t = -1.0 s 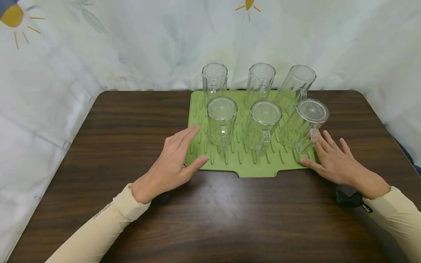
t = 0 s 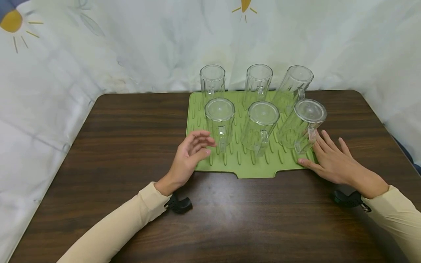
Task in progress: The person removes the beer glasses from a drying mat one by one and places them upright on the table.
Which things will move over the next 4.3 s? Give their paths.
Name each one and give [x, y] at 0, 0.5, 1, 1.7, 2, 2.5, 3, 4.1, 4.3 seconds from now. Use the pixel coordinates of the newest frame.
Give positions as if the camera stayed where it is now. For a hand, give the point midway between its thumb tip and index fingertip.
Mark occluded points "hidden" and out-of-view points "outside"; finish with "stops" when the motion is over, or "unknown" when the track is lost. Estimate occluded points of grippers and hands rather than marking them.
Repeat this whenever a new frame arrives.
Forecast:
clear glass beer mug: [220, 124] [220, 124] [219, 123] [216, 124] [217, 124] [218, 124] [215, 120] [205, 108] [205, 107]
left hand: [203, 143] [215, 146] [217, 146] [210, 145] [208, 144] [205, 144] [200, 141] [184, 132] [187, 131]

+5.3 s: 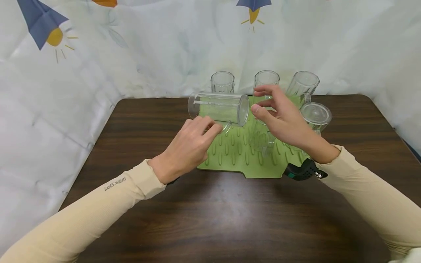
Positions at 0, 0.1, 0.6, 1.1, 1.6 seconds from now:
left hand: [200, 133] [202, 132] [208, 130] [210, 134] [214, 130]
right hand: [248, 98] [246, 97] [237, 102] [233, 107] [236, 105]

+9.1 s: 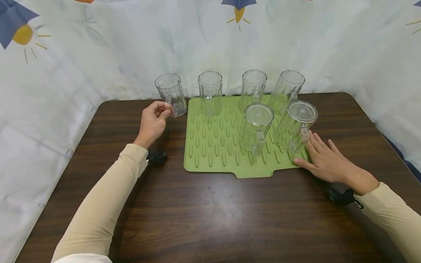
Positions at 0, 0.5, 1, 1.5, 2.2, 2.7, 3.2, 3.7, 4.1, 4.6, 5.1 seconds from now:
left hand: [162, 108] [153, 103] [166, 103] [201, 119] [235, 139] [245, 145] [253, 151] [256, 152] [256, 151] [252, 149] [242, 148]

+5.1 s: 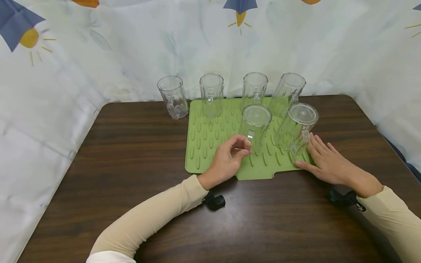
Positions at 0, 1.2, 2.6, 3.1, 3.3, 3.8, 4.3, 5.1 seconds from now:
clear glass beer mug: [253, 129] [236, 123] [226, 124] [225, 125] [224, 124] [224, 126] [222, 130] [223, 131]
left hand: [243, 150] [220, 146] [204, 149] [207, 146] [210, 145] [216, 151] [217, 155] [218, 156]
right hand: [298, 152] [339, 101] [264, 115] [246, 126] [244, 126] [242, 128] [237, 131] [237, 134]

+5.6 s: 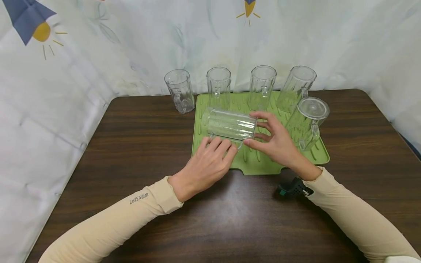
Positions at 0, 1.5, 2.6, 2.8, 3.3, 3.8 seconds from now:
clear glass beer mug: [230, 124] [241, 104] [240, 101] [238, 101] [233, 102] [227, 96]
left hand: [225, 150] [204, 132] [213, 124] [213, 124] [208, 122] [200, 118]
right hand: [243, 129] [258, 112] [255, 109] [254, 110] [249, 110] [250, 102]

